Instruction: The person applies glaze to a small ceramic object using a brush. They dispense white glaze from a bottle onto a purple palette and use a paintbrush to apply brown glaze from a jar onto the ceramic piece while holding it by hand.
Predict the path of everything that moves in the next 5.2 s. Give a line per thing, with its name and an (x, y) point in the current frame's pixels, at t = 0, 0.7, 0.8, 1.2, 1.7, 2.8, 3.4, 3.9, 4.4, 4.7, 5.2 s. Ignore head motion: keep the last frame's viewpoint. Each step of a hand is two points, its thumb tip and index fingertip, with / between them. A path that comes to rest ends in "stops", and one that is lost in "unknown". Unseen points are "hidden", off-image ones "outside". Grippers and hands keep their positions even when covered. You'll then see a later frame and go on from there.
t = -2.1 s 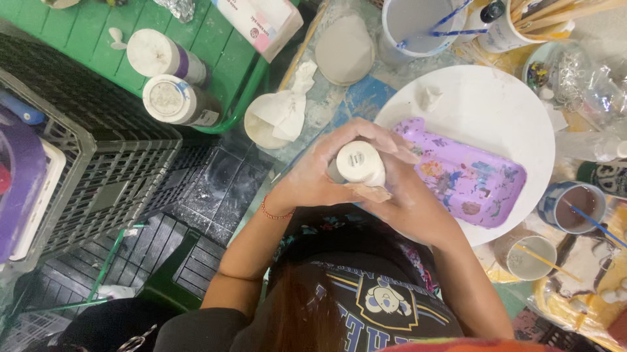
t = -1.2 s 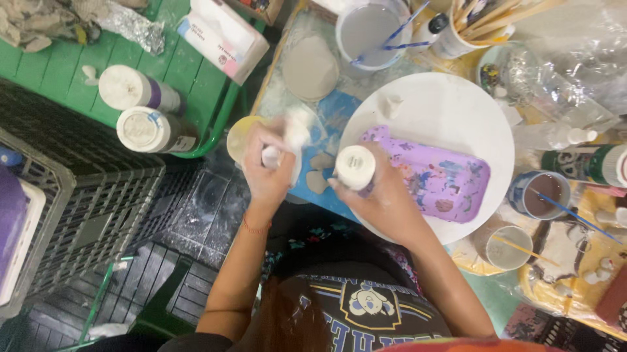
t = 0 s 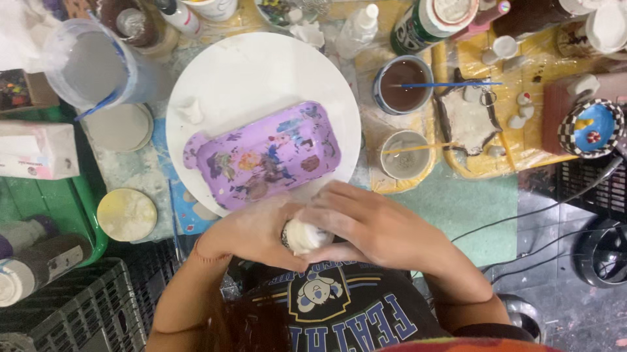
small white glaze bottle: (297, 237) (301, 190) (304, 191) (309, 187) (342, 192) (358, 192) (357, 191) (357, 192) (349, 185) (328, 209) (306, 218)
small white bottle cap: (312, 236) (317, 66) (299, 69) (293, 70) stops
yellow paintbrush: (421, 148) (421, 148) (421, 148) (421, 148) (427, 148) (384, 209) (394, 224) (393, 214) (417, 228) (429, 216) (342, 147)
left hand: (307, 264)/(325, 226) (323, 204)/(316, 180) (327, 195)/(316, 170) (336, 192)/(320, 161) (355, 204)/(340, 170) (359, 204)/(357, 170) (360, 204)/(356, 169) (359, 204)/(355, 172) (355, 197)/(349, 163) (333, 226)/(328, 185) (308, 240)/(300, 201)
right hand: (315, 263)/(304, 215) (316, 94)/(311, 53) (303, 90)/(291, 49) (437, 129)/(460, 104) (436, 149)/(438, 148) (383, 213)/(399, 211) (375, 208)/(391, 200) (383, 205)/(400, 199) (433, 236)/(437, 225) (478, 220)/(477, 209) (352, 141)/(355, 139)

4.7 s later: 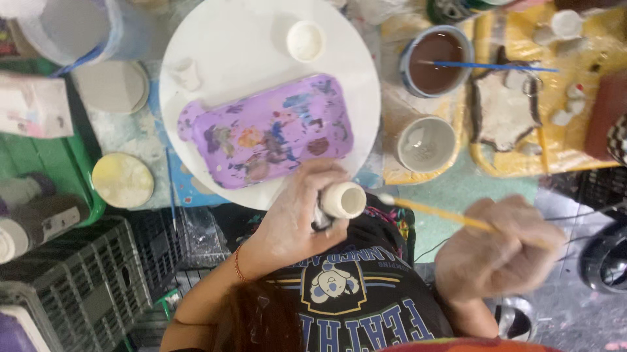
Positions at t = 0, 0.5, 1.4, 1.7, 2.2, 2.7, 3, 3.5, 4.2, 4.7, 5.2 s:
small white glaze bottle: (339, 201) (314, 209) (311, 203) (312, 203) (312, 203) (313, 204) (313, 204) (298, 216) (268, 181) (277, 187) (310, 197)
small white bottle cap: (306, 41) (306, 41) (306, 41) (306, 41) (306, 41) (306, 41) (306, 41) (306, 41) (307, 41) (322, 81) (320, 191)
crumpled white tissue: hidden hidden hidden hidden hidden hidden hidden hidden (259, 207) (263, 206) (289, 209)
yellow paintbrush: (451, 216) (353, 130) (343, 128) (343, 128) (346, 125) (343, 125) (347, 124) (361, 130) (235, 135) (248, 151) (292, 148)
left hand: (343, 219)/(340, 176) (316, 231)/(309, 190) (315, 228)/(304, 185) (315, 229)/(302, 186) (318, 230)/(301, 186) (317, 231)/(305, 186) (317, 231)/(304, 187) (306, 244)/(307, 195) (293, 186)/(259, 139) (305, 201)/(269, 159) (328, 223)/(314, 164)
right hand: (512, 230)/(510, 215) (371, 126)/(374, 123) (363, 127)/(364, 123) (361, 127)/(360, 126) (366, 126)/(364, 122) (361, 109)/(360, 113) (368, 117)/(366, 120) (389, 125)/(386, 129) (284, 119)/(262, 30) (297, 113)/(268, 60) (320, 229)/(268, 196)

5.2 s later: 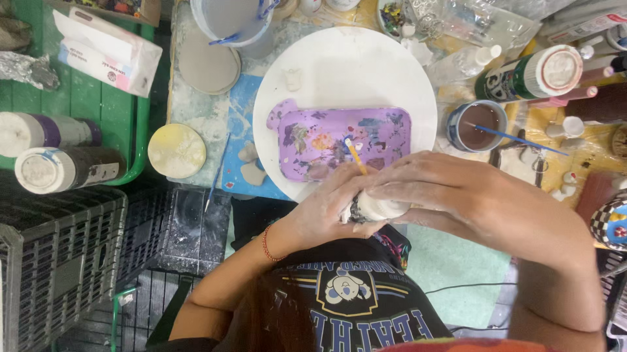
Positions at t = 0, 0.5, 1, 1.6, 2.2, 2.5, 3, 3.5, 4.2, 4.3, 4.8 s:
small white glaze bottle: (368, 207) (378, 231) (390, 223) (386, 237) (393, 238) (389, 247) (416, 219) (424, 223) (447, 223) (445, 224) (443, 236)
small white bottle cap: (386, 202) (407, 237) (418, 225) (414, 243) (425, 243) (423, 256) (438, 216) (445, 224) (449, 216) (459, 223) (462, 239)
crumpled white tissue: (347, 213) (357, 227) (366, 221) (365, 231) (370, 235) (370, 237) (384, 229) (391, 234) (411, 236) (410, 233) (409, 239)
yellow paintbrush: (360, 163) (402, 179) (397, 175) (413, 190) (412, 187) (425, 198) (405, 175) (409, 186) (432, 190) (432, 186) (442, 193)
left hand: (378, 233)/(381, 180) (378, 259)/(407, 218) (395, 253)/(415, 200) (388, 264)/(422, 219) (395, 271)/(422, 217) (385, 275)/(432, 226) (402, 249)/(436, 199) (409, 249)/(442, 197) (429, 248)/(469, 194) (423, 250)/(466, 197) (429, 260)/(469, 210)
right hand: (406, 227)/(376, 189) (446, 266)/(402, 241) (455, 257)/(427, 220) (470, 278)/(430, 240) (455, 281)/(428, 239) (462, 292)/(425, 255) (431, 250)/(461, 206) (439, 253)/(459, 213) (451, 237)/(478, 206) (472, 261)/(490, 210) (467, 269)/(487, 222)

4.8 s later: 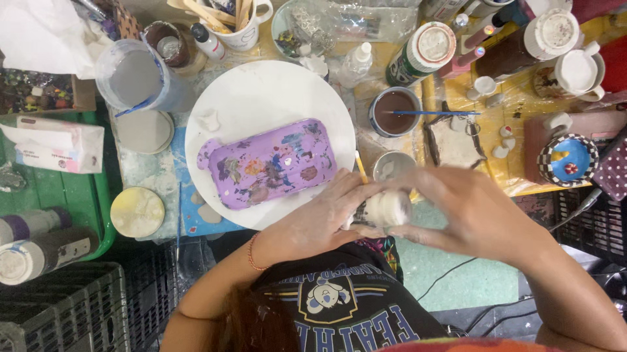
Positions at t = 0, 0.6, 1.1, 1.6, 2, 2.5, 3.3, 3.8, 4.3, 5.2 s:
small white glaze bottle: (372, 210) (386, 215) (386, 213) (411, 192) (228, 144) (150, 168) (143, 169) stops
small white bottle cap: (394, 208) (407, 216) (410, 214) (445, 190) (245, 143) (148, 170) (133, 170) stops
crumpled white tissue: (347, 223) (359, 226) (361, 218) (288, 218) (231, 217) (148, 246) (172, 240) (150, 258) (128, 277) (139, 220)
yellow paintbrush: (362, 172) (372, 180) (380, 173) (345, 150) (185, 201) (118, 223) (133, 207) (101, 220) (147, 218) (284, 44)
brown glaze jar: (53, 252) (53, 252) (53, 252) (53, 252) (53, 252) (53, 252) (53, 252) (82, 260) (142, 249) (173, 243)
white jar lid with brown-stained inside: (17, 263) (17, 263) (17, 263) (17, 263) (17, 263) (17, 263) (17, 263) (62, 259) (105, 255) (249, 79)
left hand: (373, 237)/(389, 180) (385, 244)/(403, 189) (390, 240)/(405, 187) (375, 208)/(383, 165) (220, 209)/(225, 198) (137, 227)/(118, 232) (167, 224)/(170, 220) (105, 231)/(73, 260) (191, 236)/(130, 229) (230, 226)/(176, 206)
right hand: (404, 235)/(404, 186) (400, 238)/(419, 197) (407, 237)/(417, 194) (435, 202)/(458, 167) (265, 170)/(253, 119) (165, 173)/(140, 162) (139, 205)/(133, 206) (102, 209)/(95, 217) (157, 267)/(135, 220) (269, 98)/(263, 49)

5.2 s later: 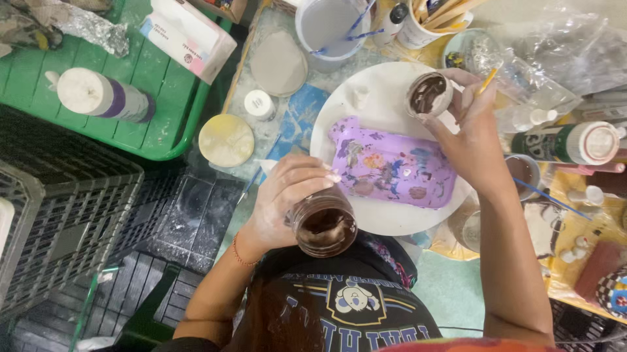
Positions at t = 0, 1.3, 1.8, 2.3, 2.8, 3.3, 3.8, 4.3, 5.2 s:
crumpled white tissue: (267, 166) (269, 153) (274, 153) (276, 153) (267, 159) (281, 176) stops
yellow paintbrush: (482, 86) (485, 189) (393, 223) (386, 218) (464, 215) (457, 195) (445, 194) (440, 195) (481, 199)
brown glaze jar: (319, 219) (342, 187) (349, 195) (351, 194) (341, 203) (340, 222) (341, 219) stops
left hand: (341, 218)/(327, 181) (357, 198)/(339, 156) (357, 202)/(350, 161) (359, 205)/(351, 160) (345, 213)/(339, 170) (330, 254)/(344, 194) (328, 254)/(346, 194) (331, 251)/(346, 193) (331, 248)/(344, 191)
right hand: (423, 117)/(456, 75) (497, 189)/(492, 185) (364, 215)/(385, 203) (358, 211)/(377, 200) (465, 207)/(456, 212) (449, 185)/(453, 189) (435, 183)/(441, 186) (427, 184)/(436, 187) (489, 193)/(474, 196)

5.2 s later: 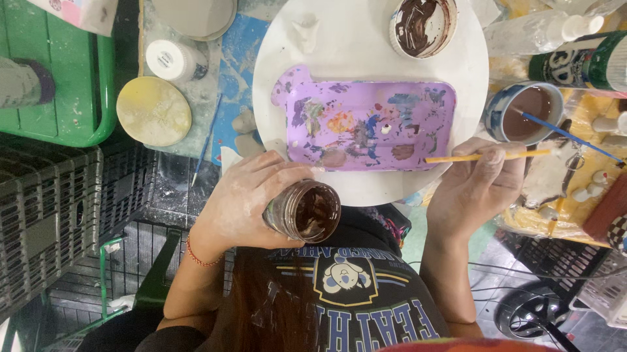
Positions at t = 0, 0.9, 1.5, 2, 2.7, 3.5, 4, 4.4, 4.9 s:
yellow paintbrush: (490, 156) (486, 162) (429, 159) (425, 166) (431, 162) stops
right hand: (501, 150)/(482, 151) (469, 162)/(464, 150) (417, 146)/(416, 146) (415, 150)/(412, 150) (421, 150)/(417, 149) (420, 150)/(414, 149) (417, 146)/(415, 146) (418, 151)/(414, 151) (422, 148)/(417, 149)

